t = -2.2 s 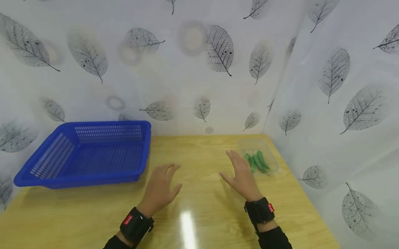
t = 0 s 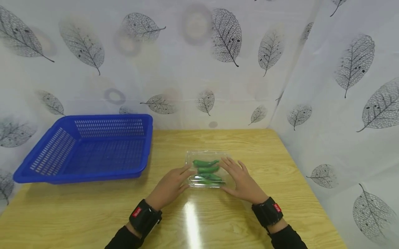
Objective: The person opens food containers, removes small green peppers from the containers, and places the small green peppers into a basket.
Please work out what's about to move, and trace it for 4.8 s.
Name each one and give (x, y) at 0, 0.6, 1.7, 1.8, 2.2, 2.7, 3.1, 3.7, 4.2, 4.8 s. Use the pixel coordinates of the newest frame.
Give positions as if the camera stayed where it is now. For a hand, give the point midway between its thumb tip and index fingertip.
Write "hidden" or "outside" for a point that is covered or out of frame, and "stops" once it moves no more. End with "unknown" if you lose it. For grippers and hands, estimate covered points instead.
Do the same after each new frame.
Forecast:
clear plastic clamshell container: (208, 169) (205, 170) (203, 171) (202, 172) (198, 170) (200, 170) (202, 170) stops
left hand: (192, 180) (192, 183) (194, 176) (193, 177) (195, 185) (192, 163) (187, 176) (188, 188) (182, 177) (182, 179)
right hand: (219, 177) (222, 177) (207, 195) (209, 193) (219, 182) (202, 190) (216, 186) (222, 180) (203, 183) (199, 181)

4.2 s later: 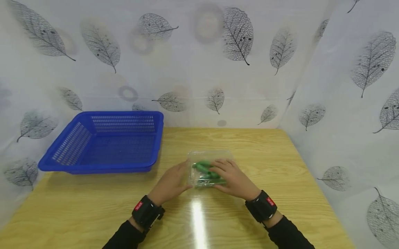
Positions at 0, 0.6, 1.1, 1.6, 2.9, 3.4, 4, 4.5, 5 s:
left hand: (190, 173) (191, 174) (190, 179) (191, 184) (191, 187) (192, 186) (194, 183) (195, 181) (192, 186)
right hand: (212, 179) (207, 178) (206, 178) (203, 180) (200, 182) (197, 180) stops

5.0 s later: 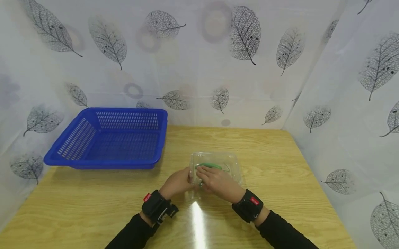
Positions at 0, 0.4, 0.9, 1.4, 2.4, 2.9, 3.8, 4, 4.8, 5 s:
left hand: (195, 185) (195, 184) (194, 182) (193, 179) stops
right hand: (199, 180) (201, 180) (206, 178) (210, 178) (222, 180) (224, 177) (225, 177) (226, 176) (233, 164) (234, 154)

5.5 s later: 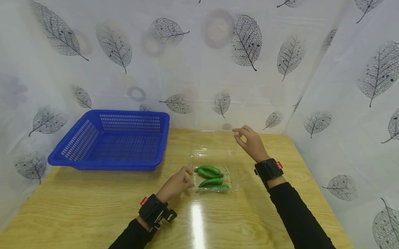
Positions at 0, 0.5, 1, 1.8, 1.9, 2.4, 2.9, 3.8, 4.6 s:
left hand: (193, 180) (193, 180) (193, 180) (194, 180) (194, 180) (200, 172) (213, 180) (217, 183) (216, 183)
right hand: (233, 134) (231, 127) (227, 145) (229, 155) (229, 162) (234, 189) stops

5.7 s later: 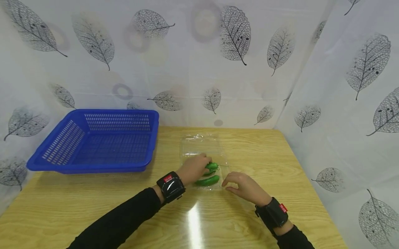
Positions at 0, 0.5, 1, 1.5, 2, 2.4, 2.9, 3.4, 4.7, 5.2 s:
small green pepper: (209, 167) (201, 160) (165, 130) (138, 117) (132, 119) (128, 124) (132, 132) (136, 136) (134, 137) (129, 140)
left hand: (210, 170) (202, 163) (169, 132) (143, 117) (132, 121) (127, 125) (131, 134) (135, 138) stops

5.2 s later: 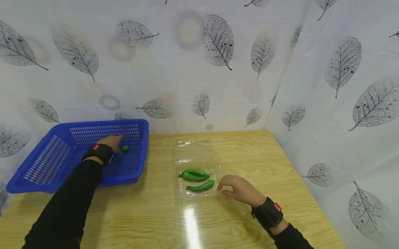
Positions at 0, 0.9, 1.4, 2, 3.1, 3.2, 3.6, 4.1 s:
left hand: (123, 147) (139, 142) (170, 157) (196, 177) (204, 187) stops

